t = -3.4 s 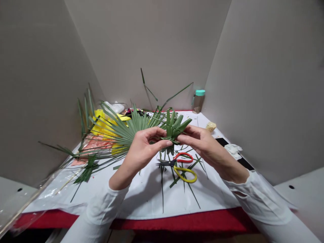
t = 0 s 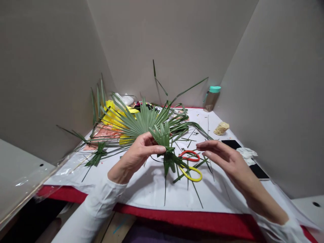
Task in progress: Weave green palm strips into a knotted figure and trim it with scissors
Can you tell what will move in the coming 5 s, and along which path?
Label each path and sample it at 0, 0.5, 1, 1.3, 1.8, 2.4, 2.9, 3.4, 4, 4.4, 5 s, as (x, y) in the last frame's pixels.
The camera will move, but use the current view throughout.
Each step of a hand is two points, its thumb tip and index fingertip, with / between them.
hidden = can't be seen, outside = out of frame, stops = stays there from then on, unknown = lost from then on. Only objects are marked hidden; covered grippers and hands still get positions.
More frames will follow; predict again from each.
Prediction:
woven green palm figure: (166, 149) (150, 134) (148, 132) (151, 130) (156, 135) (159, 138) stops
red and yellow handled scissors: (184, 163) (184, 160) (185, 147) (200, 123) (196, 129) (194, 132) (193, 132) stops
left hand: (168, 148)/(167, 138) (152, 132)/(140, 135) (150, 130)/(152, 127) (156, 129)/(158, 125) (159, 136)/(161, 134) (162, 141)/(166, 140) (163, 142)/(167, 141) stops
right hand: (202, 150)/(199, 147) (194, 165)/(191, 164) (192, 152)/(187, 146) (195, 130)/(195, 122) (194, 140)/(188, 133) (193, 143)/(184, 139) (196, 142)/(184, 141) (194, 144)/(184, 142) (194, 142)/(184, 142) stops

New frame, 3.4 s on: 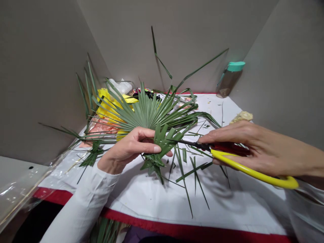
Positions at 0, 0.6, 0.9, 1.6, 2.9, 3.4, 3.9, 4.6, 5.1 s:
woven green palm figure: (159, 146) (160, 147) (160, 147) (160, 147) (161, 148) (161, 149) (162, 153) (157, 168) (156, 202)
red and yellow handled scissors: (219, 151) (218, 151) (217, 151) (216, 150) (214, 152) (215, 154) (216, 156) (233, 140) hidden
left hand: (164, 152)/(169, 149) (165, 152)/(169, 148) (164, 152)/(169, 149) (165, 152)/(170, 148) (166, 154)/(171, 150) (166, 155)/(172, 152) (167, 159)/(172, 156) (165, 172)/(170, 170) (163, 218)/(178, 196)
right hand: (211, 153)/(194, 148) (211, 151)/(194, 147) (210, 150)/(192, 145) (210, 149)/(194, 147) (208, 147)/(194, 154) unknown

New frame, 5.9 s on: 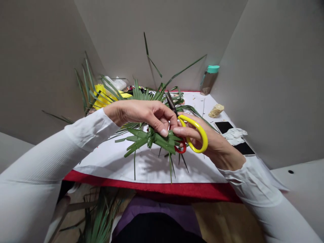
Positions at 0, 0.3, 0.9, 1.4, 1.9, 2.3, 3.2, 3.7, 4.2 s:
woven green palm figure: (154, 139) (154, 140) (144, 114) (138, 111) (140, 113) (141, 118) (164, 108) (164, 111) (151, 125)
red and yellow handled scissors: (183, 126) (183, 127) (175, 119) (171, 126) (169, 125) (170, 128) (191, 108) (188, 102) (168, 109)
left hand: (168, 140)/(175, 135) (167, 135)/(176, 130) (130, 100)/(137, 93) (140, 121)/(135, 104) (152, 121)/(144, 94) (153, 115)/(145, 91) (168, 111)/(156, 110) (153, 126)/(141, 112) (156, 126)/(154, 132)
right hand: (171, 129)/(176, 127) (169, 133)/(178, 129) (162, 119)/(168, 111) (159, 124)/(167, 119) (160, 123)/(167, 123) (162, 123)/(166, 126) (173, 112)/(191, 98) (173, 109)/(183, 96) (159, 118)/(163, 106)

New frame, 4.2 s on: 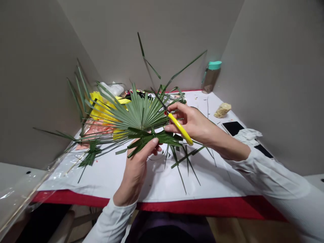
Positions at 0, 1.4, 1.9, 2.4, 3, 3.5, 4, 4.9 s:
woven green palm figure: (153, 138) (143, 132) stops
red and yellow handled scissors: (172, 117) (187, 151) stops
left hand: (159, 137)/(157, 144) (150, 128)/(152, 131) (150, 128)/(152, 134) (149, 129)/(152, 134) (150, 129)/(153, 133) (151, 129)/(154, 133) (149, 130)/(153, 133) (152, 131)/(155, 135)
right hand: (162, 129)/(165, 113) (178, 152)/(175, 143) (178, 156)/(176, 143) (179, 154)/(176, 144) (180, 148)/(178, 142) (182, 147)/(177, 142) (180, 149)/(177, 142) (182, 148)/(177, 142)

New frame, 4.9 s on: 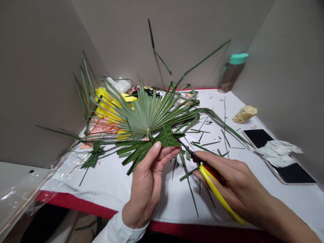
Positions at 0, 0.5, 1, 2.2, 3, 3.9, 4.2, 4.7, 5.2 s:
woven green palm figure: (152, 142) (153, 143) (152, 142) (124, 128) (151, 131) hidden hidden hidden (189, 193)
red and yellow handled scissors: (205, 169) (205, 170) (207, 170) (212, 146) (236, 132) (219, 135) hidden (193, 198) (203, 174)
left hand: (162, 141)/(165, 148) (162, 141)/(165, 146) (162, 141)/(164, 146) (130, 128)/(134, 119) (138, 127)/(144, 90) unknown
right hand: (200, 167)/(192, 157) (203, 167)/(190, 159) (206, 167)/(193, 159) (201, 146)/(202, 144) (224, 129)/(212, 119) (215, 117)/(195, 125) unknown

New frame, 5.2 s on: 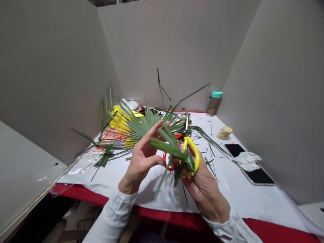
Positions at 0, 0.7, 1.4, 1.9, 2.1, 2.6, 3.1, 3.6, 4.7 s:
woven green palm figure: (177, 154) (166, 150) (164, 142) (165, 147) (163, 149) (166, 157) (166, 160) (166, 162) (165, 165)
red and yellow handled scissors: (183, 145) (192, 146) (217, 151) (224, 163) (217, 166) (211, 167) (214, 170) (216, 173) (213, 171)
left hand: (170, 157)/(162, 124) (162, 158)/(170, 148) (165, 147)/(171, 142) (161, 157)/(162, 153) (160, 159)/(161, 154) (160, 169)/(161, 162) (161, 172)/(168, 163) (161, 172)/(164, 167) (160, 174)/(163, 168)
right hand: (176, 143)/(174, 140) (177, 148)/(186, 137) (209, 161)/(209, 148) (217, 177)/(206, 156) (211, 181)/(198, 157) (201, 182)/(192, 163) (210, 178)/(195, 160) (215, 184)/(196, 162) (216, 176)/(196, 161)

